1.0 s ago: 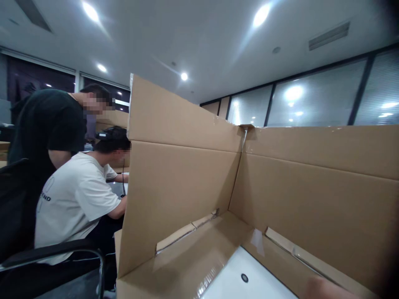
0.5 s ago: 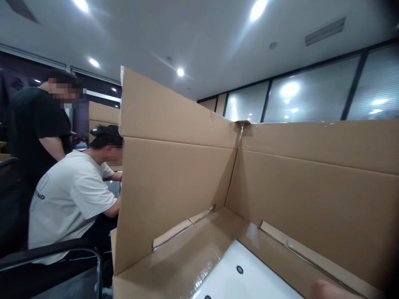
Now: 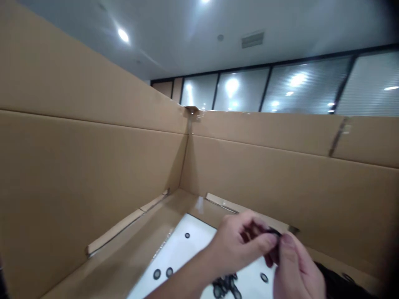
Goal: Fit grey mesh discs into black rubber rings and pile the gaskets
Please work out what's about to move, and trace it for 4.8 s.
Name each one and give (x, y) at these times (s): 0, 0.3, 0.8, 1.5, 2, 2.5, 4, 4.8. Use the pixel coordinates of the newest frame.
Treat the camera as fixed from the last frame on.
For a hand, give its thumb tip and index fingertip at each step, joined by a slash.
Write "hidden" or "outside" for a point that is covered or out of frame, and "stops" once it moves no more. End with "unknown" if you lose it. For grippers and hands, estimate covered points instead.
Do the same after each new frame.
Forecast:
black rubber ring with grey mesh disc: (275, 235) (267, 238) (258, 232) (261, 238) (260, 237) (260, 240) (261, 228) (256, 235)
left hand: (281, 241)/(269, 240) (265, 238)/(262, 234) (258, 235)/(262, 232) (260, 237)/(259, 234) (264, 243)/(261, 243) (263, 241)/(259, 244) (262, 226)/(252, 229) (264, 236)/(252, 237)

